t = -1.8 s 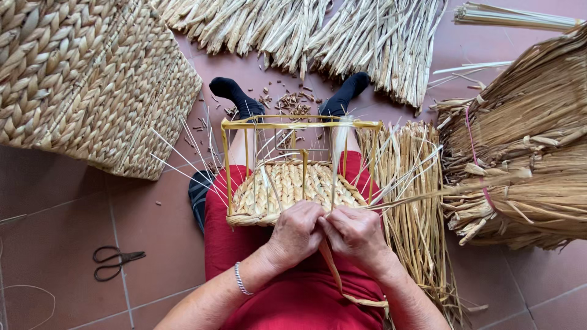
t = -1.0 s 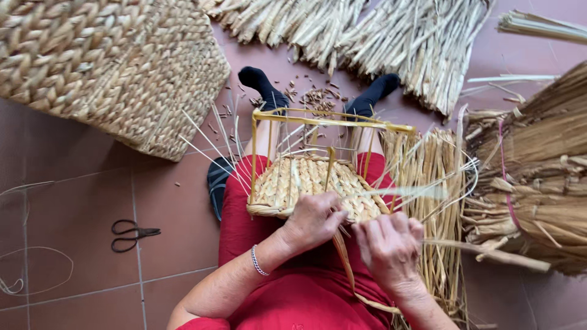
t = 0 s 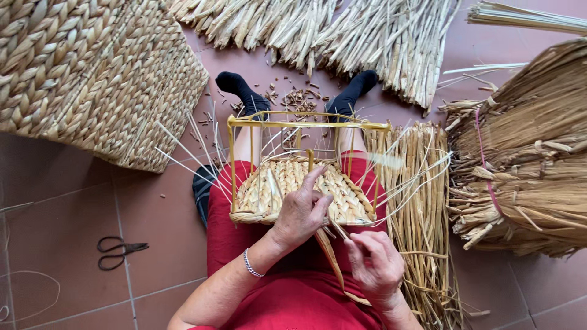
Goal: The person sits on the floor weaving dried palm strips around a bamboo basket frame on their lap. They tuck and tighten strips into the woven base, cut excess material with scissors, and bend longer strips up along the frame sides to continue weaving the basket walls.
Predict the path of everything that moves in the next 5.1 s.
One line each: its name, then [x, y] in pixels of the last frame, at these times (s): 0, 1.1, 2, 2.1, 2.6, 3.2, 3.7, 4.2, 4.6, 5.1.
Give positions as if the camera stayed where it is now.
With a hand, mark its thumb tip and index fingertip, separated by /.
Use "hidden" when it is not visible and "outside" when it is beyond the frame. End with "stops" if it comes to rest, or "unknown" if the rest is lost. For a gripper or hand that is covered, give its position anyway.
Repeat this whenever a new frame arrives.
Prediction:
partly woven basket with yellow frame: [305, 181] [297, 178] [299, 183] [296, 183] [289, 180] [289, 176] [284, 168] [291, 174] [296, 172] [297, 173]
thin pale strip piece: [381, 159] [386, 176] [401, 166] [413, 190] [441, 162] [464, 158] [468, 137] [432, 132] [427, 101] [464, 164]
left hand: [330, 197]/[323, 164] [288, 157]/[290, 173] [284, 205]/[287, 210] [282, 205]/[283, 212] [278, 205]/[279, 212] [270, 209]/[280, 207] [286, 190]/[284, 178] [287, 176]/[280, 169] [290, 213]/[285, 204] [325, 231]/[337, 223]
right hand: [347, 237]/[356, 230] [333, 211]/[335, 210] [350, 235]/[346, 234] [350, 237]/[347, 236] [368, 236]/[363, 237] [391, 233]/[384, 234] [385, 205]/[377, 206] [333, 174]/[331, 171] [334, 164]/[334, 163] [337, 183]/[336, 181]

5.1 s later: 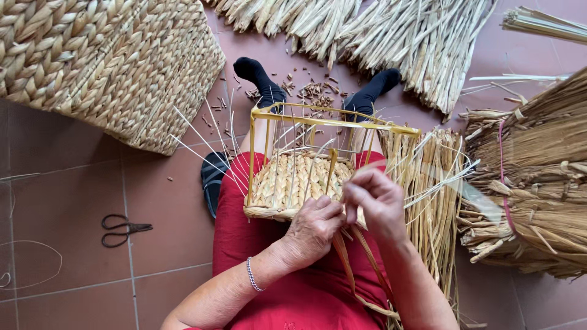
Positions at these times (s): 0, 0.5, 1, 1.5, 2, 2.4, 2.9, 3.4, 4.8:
partly woven basket with yellow frame: [312, 174] [323, 172] [323, 158] [334, 162] [324, 168] [319, 170] [321, 179] [321, 179] [316, 175]
black metal scissors: [125, 229] [125, 229] [125, 229] [120, 214] [182, 230] [179, 236] [303, 261] [372, 269] [378, 177]
thin pale strip piece: [463, 188] hidden hidden hidden hidden [456, 129] [429, 133] stops
left hand: [331, 229]/[343, 222] [263, 214]/[267, 207] [174, 219]/[155, 211] [178, 209]/[154, 209] [201, 224]/[186, 236] [183, 234]/[183, 231] [274, 271]/[291, 249] [335, 221]/[332, 192] [360, 129]/[347, 121]
right hand: [348, 188]/[347, 185] [373, 155]/[371, 160] [383, 131]/[384, 141] [411, 134]/[409, 142] [396, 153]/[391, 162] [390, 178]/[385, 167] [349, 297]/[350, 285] [363, 283]/[373, 247] [363, 187]/[376, 148]

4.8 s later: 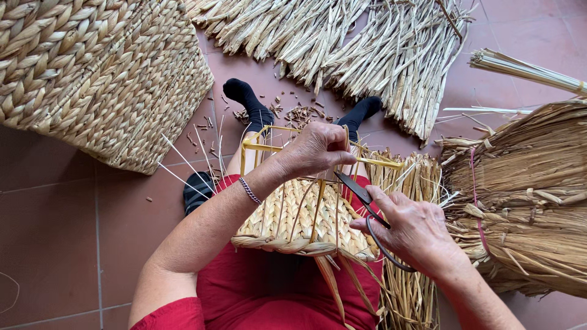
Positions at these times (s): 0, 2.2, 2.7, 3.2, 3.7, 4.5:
partly woven basket with yellow frame: [307, 206] [302, 207] [276, 217] [290, 216] [301, 211] [304, 212]
black metal scissors: [374, 215] hidden outside [416, 313] [424, 318] [424, 318]
left hand: [354, 161]/[340, 153] [233, 195]/[240, 192] [199, 184]/[209, 189] [221, 169]/[229, 174] [239, 153]/[228, 159] [353, 165]/[356, 162]

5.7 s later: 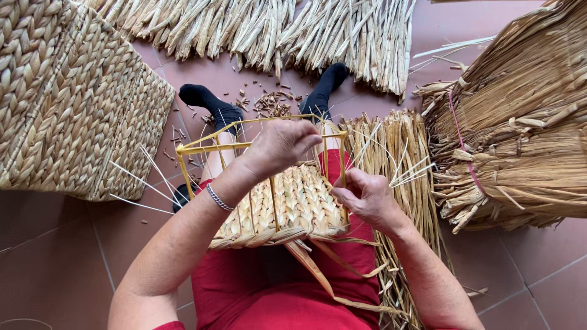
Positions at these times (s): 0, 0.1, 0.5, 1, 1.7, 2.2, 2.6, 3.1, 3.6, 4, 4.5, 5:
partly woven basket with yellow frame: [273, 192] [274, 194] [270, 191] [270, 189] [267, 193] [265, 192] [265, 194] [264, 191] [266, 192] [267, 193] [264, 191] [262, 190]
thin pale strip piece: hidden hidden hidden hidden hidden hidden hidden hidden [261, 104] [316, 97] hidden hidden
long tan weaving strip: [321, 280] [321, 280] [321, 280] [321, 280] [320, 261] [342, 224] [448, 233] [360, 215] [379, 215] [412, 244] [334, 271] [338, 270]
left hand: [321, 139]/[314, 134] [317, 132]/[312, 116] [298, 227]/[299, 210] [307, 217]/[300, 216] [303, 230]/[302, 217] [305, 244]/[305, 227] [321, 237]/[322, 198] [305, 219]/[312, 212] [296, 212]/[300, 205] [313, 228]/[307, 224] [313, 217]/[309, 210] [314, 215]/[313, 187]
right hand: [335, 191]/[336, 188] [334, 187]/[335, 183] [345, 230]/[359, 220] [343, 247]/[342, 237] [318, 268]/[321, 240] [339, 224]/[348, 218] [356, 221]/[349, 211] [359, 221]/[365, 211] [421, 217]/[427, 214] [322, 225]/[339, 226] [341, 239]/[342, 239] [336, 205]/[337, 205]

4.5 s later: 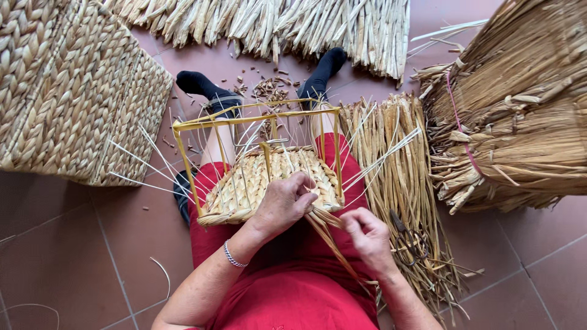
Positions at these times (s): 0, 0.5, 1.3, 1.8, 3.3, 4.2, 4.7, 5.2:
partly woven basket with yellow frame: [266, 171] [263, 167] [265, 186] [271, 181] [284, 167] [280, 166] [281, 167] [271, 150]
black metal scissors: [407, 238] [407, 238] [407, 238] [411, 238] [352, 123] [367, 117] [354, 113] [419, 125]
thin pale strip piece: hidden hidden [303, 83] [316, 56] [334, 56] hidden hidden hidden
left hand: [314, 195]/[310, 188] [315, 193]/[313, 165] [297, 179]/[302, 171] [303, 132]/[302, 128] [320, 71]/[316, 70] [322, 67]/[319, 67] [324, 65]/[318, 63] [198, 55]/[202, 55]
right hand: [342, 216]/[342, 217] [336, 181]/[337, 181] [458, 227]/[454, 229] [401, 243]/[411, 233] [371, 119]/[355, 116] [353, 145]/[366, 95] [337, 129]/[355, 92] [401, 134]/[398, 111]

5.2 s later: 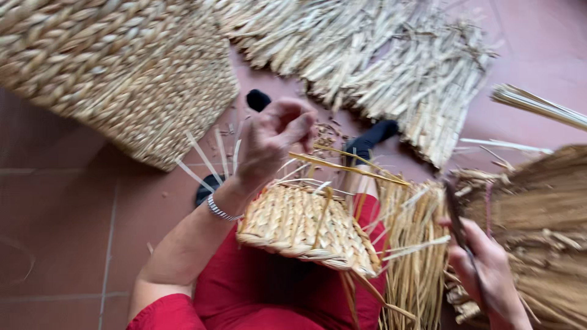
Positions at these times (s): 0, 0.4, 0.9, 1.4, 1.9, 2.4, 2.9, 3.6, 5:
partly woven basket with yellow frame: [312, 218] [312, 218] [312, 218] [312, 218] [312, 218] [312, 218] [312, 218] [292, 225] [292, 223]
black metal scissors: [466, 246] [387, 272] [265, 263] [191, 249] [154, 262] [166, 274] [164, 285] stops
thin pale strip piece: hidden [127, 177] [154, 241] [153, 252] stops
long tan weaving strip: hidden hidden hidden hidden hidden hidden hidden [344, 300] [389, 237]
left hand: [306, 120]/[308, 120] [161, 204]/[159, 202] [159, 255]/[158, 258] [153, 247]/[176, 245] [146, 249]/[154, 249] [166, 268]/[165, 271] [234, 267]/[235, 260] [336, 271]/[330, 268] [338, 277]/[340, 258]
right hand: [445, 246]/[443, 219] [387, 271]/[372, 263] [257, 274]/[257, 255] [189, 261]/[188, 231] [177, 279]/[172, 264] [209, 297]/[208, 285] outside/[318, 324] [354, 304]/[360, 306] [358, 297]/[359, 288]

